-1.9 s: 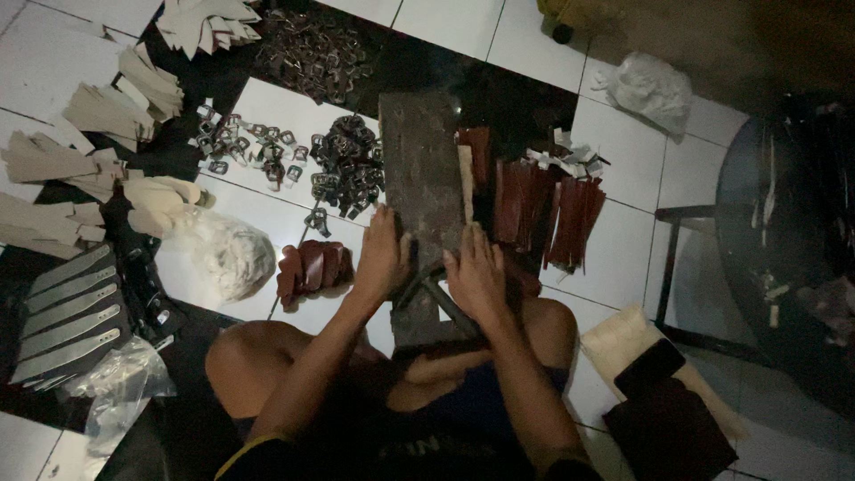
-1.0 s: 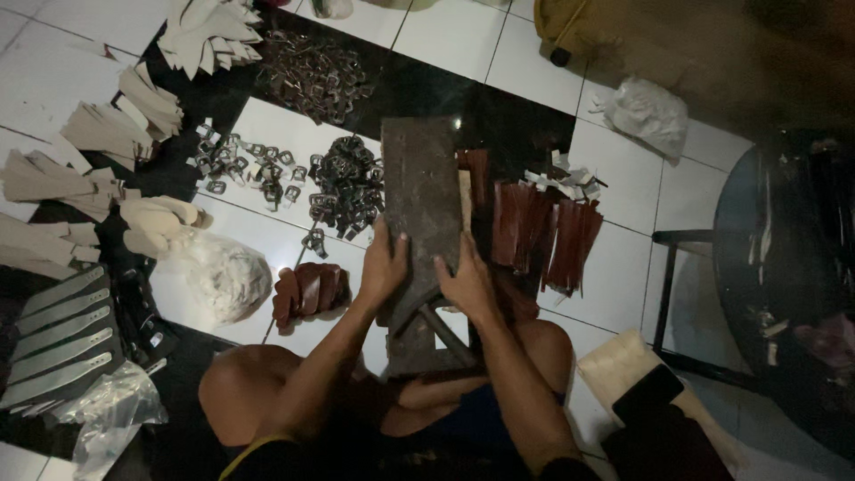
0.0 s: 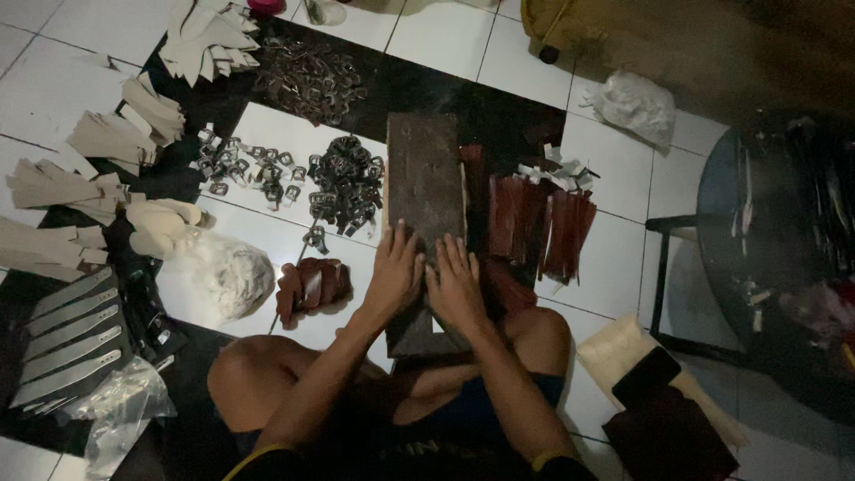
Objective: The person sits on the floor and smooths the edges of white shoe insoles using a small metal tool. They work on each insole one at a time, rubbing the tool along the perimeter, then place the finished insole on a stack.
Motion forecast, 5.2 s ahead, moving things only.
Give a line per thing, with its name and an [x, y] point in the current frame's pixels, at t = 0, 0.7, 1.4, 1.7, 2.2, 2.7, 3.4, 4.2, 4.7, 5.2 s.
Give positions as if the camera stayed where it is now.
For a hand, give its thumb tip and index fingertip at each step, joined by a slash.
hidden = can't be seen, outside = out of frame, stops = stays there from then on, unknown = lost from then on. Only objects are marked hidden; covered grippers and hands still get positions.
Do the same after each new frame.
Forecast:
small dark hammer: [430, 307] [445, 293] [638, 325] [618, 329] [579, 331] stops
left hand: [420, 257]/[412, 234] [424, 262]/[421, 242] [417, 283]/[417, 260] [409, 285]/[404, 268] [424, 343]/[430, 321] [475, 385]/[490, 367] [454, 383]/[469, 361] [340, 238]/[336, 224] [162, 253]/[155, 198] [158, 255]/[182, 205]
right hand: [429, 268]/[441, 241] [442, 311]/[454, 300] [627, 334]/[636, 340] [614, 330]/[642, 326] [611, 271]/[615, 244] [534, 316]/[540, 288] [527, 313]/[536, 289] [425, 254]/[434, 224] [432, 259]/[442, 231] [431, 267]/[440, 238]

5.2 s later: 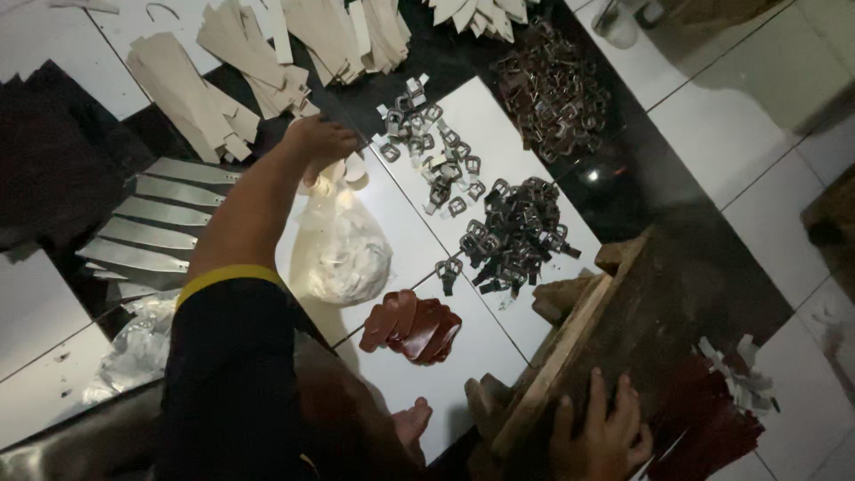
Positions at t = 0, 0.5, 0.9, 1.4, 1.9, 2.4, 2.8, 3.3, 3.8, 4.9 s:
stack of white insoles: [337, 166] [341, 172] [335, 152] [559, 294] [635, 420] [608, 415] stops
single white insole: hidden hidden [332, 206] [332, 206] [332, 206] [332, 206] [331, 170] [346, 167] outside outside
left hand: [305, 183]/[354, 147] [314, 188]/[349, 155] [318, 168]/[345, 128] [525, 322]/[574, 243] [626, 446]/[711, 365] [423, 192]/[427, 172] [347, 184]/[356, 170] [327, 183]/[337, 172] outside outside
right hand: [567, 399]/[597, 372] [569, 399]/[599, 373] [573, 394]/[603, 370] [564, 395]/[615, 376] [618, 440]/[660, 433] [594, 442]/[651, 444] [599, 445]/[639, 447] [600, 433]/[629, 430] outside outside

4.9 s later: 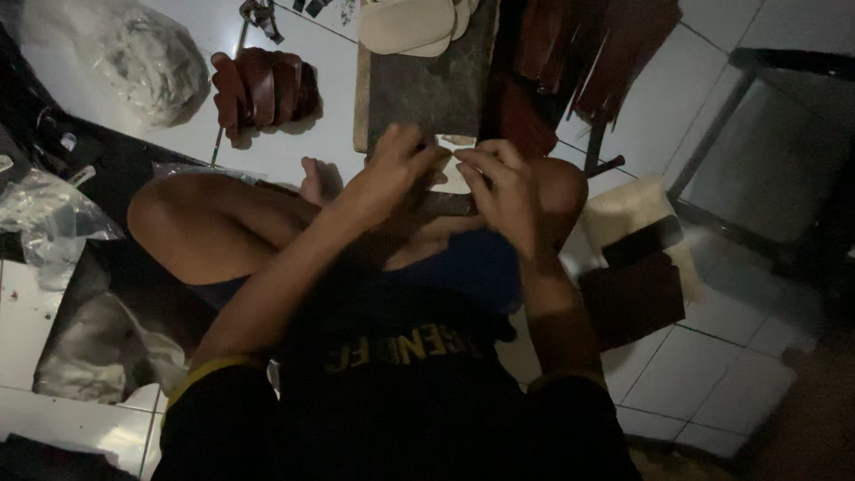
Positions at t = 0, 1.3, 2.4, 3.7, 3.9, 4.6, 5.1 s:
single white insole: [449, 168] [463, 158] [474, 155] [460, 184] [462, 186] [468, 192] [469, 195]
left hand: [432, 174]/[445, 148] [434, 173]/[448, 155] [444, 175]/[457, 158] [441, 170]/[452, 157] [449, 174]/[452, 154] stops
right hand: [462, 166]/[460, 150] [460, 146]/[461, 148] [473, 145]/[468, 151] [460, 167]/[469, 170] [465, 169]/[472, 167] [459, 166]/[464, 170] [461, 168]/[466, 171]

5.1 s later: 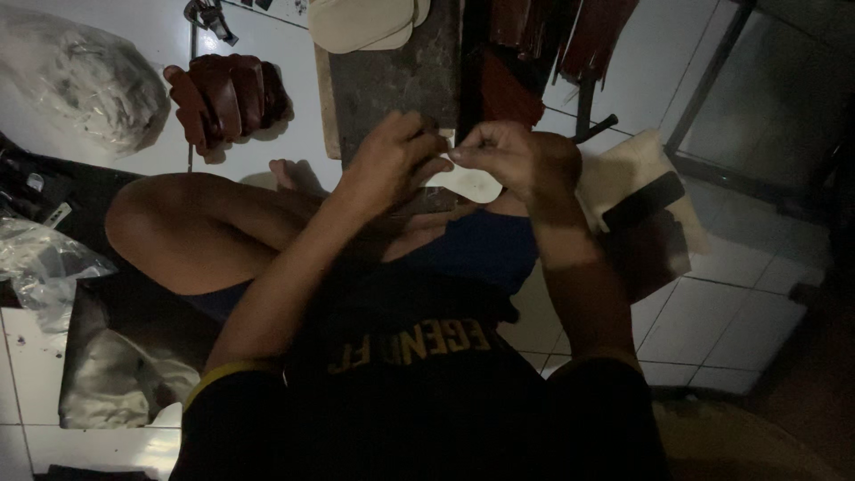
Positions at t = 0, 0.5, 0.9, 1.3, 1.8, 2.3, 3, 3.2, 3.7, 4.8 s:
single white insole: [468, 183] [468, 185] [468, 187] [466, 188] [464, 189] [461, 188] [454, 191] [452, 191] [446, 191] [437, 192]

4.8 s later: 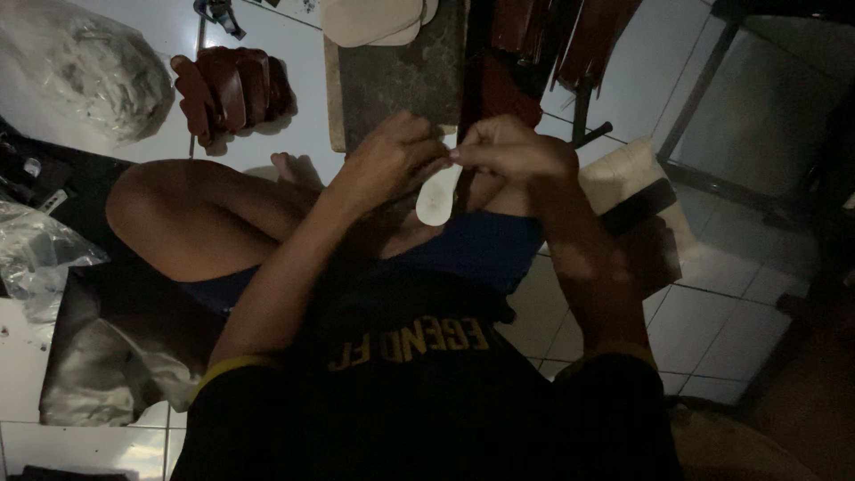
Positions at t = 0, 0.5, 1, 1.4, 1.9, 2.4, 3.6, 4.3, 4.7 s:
small dark hammer: [580, 119] [580, 119] [580, 119] [580, 119] [580, 119] [580, 119] [580, 119] [580, 119] [594, 103]
single white insole: [438, 194] [436, 192] [432, 189] [431, 188] [432, 187] [434, 186] [442, 173] [439, 161] [446, 162]
left hand: [446, 165]/[443, 153] [448, 166]/[441, 152] [447, 166]/[439, 152] [447, 169]/[441, 150] [449, 169]/[442, 155] [446, 166]/[441, 158] [430, 174]/[443, 162] stops
right hand: [458, 158]/[466, 163] [455, 155]/[466, 164] [458, 155]/[462, 162] [457, 157]/[464, 156] [451, 156]/[457, 154] [454, 160]/[462, 159] [454, 156]/[471, 160] [571, 81]/[569, 89] [582, 103]/[574, 102]

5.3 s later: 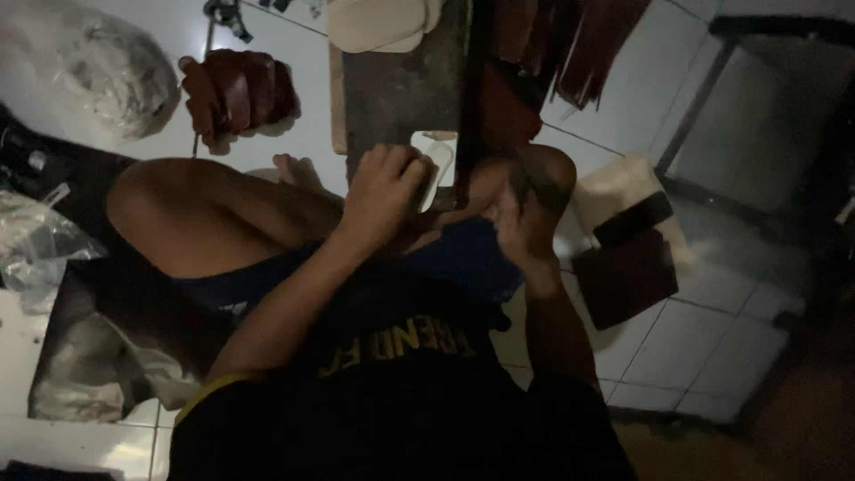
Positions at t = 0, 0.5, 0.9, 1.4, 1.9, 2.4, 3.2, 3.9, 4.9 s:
small dark hammer: [530, 187] [452, 167] [456, 167] [466, 179] [493, 298] hidden hidden hidden [497, 303]
single white insole: [433, 174] [435, 182] [432, 178] [431, 180] [442, 183] [440, 186] [443, 180] [450, 177] [446, 192]
left hand: [423, 197]/[426, 166] [420, 187]/[426, 165] [421, 186]/[425, 168] [419, 184]/[424, 168] [436, 185]/[438, 170] [436, 179]/[437, 167] [430, 183]/[440, 167] [429, 202]/[435, 174] [426, 180]/[435, 171]
right hand: [505, 185]/[495, 195] [463, 186]/[471, 187] [467, 185]/[472, 174] [472, 200]/[472, 188] [485, 300]/[515, 286] [448, 149]/[452, 160] [461, 141]/[452, 156] [467, 136]/[456, 149] [450, 177]/[458, 178]

